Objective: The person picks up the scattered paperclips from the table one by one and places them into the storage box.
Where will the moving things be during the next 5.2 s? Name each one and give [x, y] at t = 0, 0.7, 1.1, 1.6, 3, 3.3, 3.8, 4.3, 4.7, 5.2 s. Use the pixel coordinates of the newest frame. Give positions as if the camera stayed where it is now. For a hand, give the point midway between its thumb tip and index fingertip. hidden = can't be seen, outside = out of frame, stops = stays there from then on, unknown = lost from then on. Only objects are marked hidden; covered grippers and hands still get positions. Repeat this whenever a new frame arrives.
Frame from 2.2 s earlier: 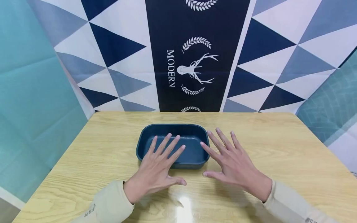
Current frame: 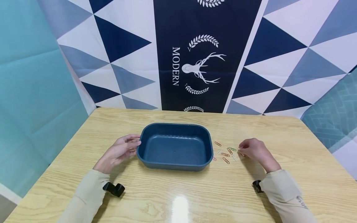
red paperclip: hidden [242, 153] [240, 150] [226, 139] [186, 151] stops
right hand: [245, 150] [248, 152] [245, 148] [232, 136] [192, 134] [193, 134] [200, 131] [219, 130] [234, 139] [237, 145]

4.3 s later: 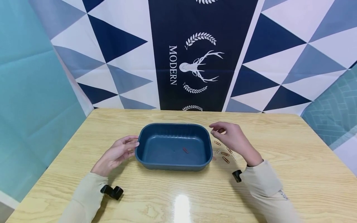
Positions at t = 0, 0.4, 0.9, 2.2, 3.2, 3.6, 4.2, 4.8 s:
green paperclip: [232, 148] [232, 148] [232, 148] [232, 149] [235, 140] [226, 135] [209, 132] [181, 133]
right hand: [218, 130] [233, 138] [237, 144] [239, 149] [240, 139] [231, 132] [214, 129] [187, 132]

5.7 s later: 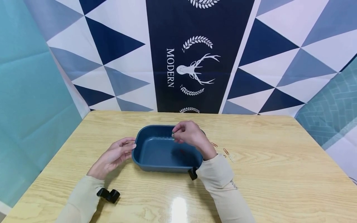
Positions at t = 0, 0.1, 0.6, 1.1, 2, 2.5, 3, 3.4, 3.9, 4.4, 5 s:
green paperclip: [173, 136] [173, 136] [172, 156] stops
white paperclip: [231, 158] [231, 158] [231, 158] [231, 158] [231, 158] [231, 158] [231, 158] [231, 158] [231, 158] [232, 157] [235, 150]
right hand: [178, 134] [178, 134] [178, 134] [178, 133] [195, 130] [206, 133] [227, 144] [236, 157] [239, 157] [240, 157] [241, 151]

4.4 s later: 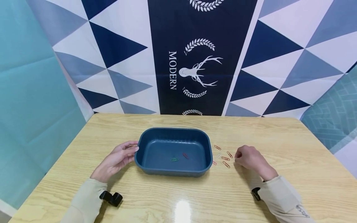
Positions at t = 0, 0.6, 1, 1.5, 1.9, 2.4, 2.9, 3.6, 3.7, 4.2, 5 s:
white paperclip: [235, 160] [238, 153] [236, 147] [223, 138] [201, 135] [186, 136] [185, 137] [188, 153] stops
right hand: [243, 160] [245, 154] [242, 146] [227, 136] [207, 133] [191, 134] [190, 136] [189, 135] [189, 135] [189, 136] [195, 138]

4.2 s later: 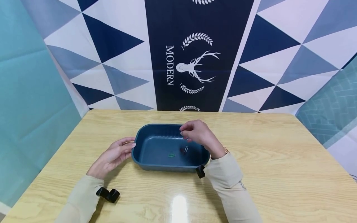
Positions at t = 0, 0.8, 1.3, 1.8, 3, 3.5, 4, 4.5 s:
red paperclip: [223, 160] [223, 160] [223, 160] [223, 160] hidden [223, 154] [226, 148] [225, 142]
right hand: [187, 132] [193, 134] [206, 144] [223, 152] [230, 158] [230, 157] [230, 145] [229, 140]

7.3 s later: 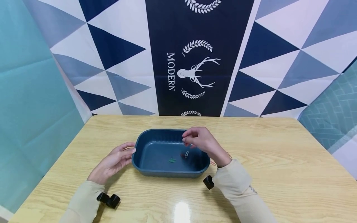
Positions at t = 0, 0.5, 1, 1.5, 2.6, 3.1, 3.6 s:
red paperclip: [184, 141] [178, 159] stops
right hand: [189, 139] [188, 139] [189, 139] [192, 143] [225, 139] [234, 150] [236, 155]

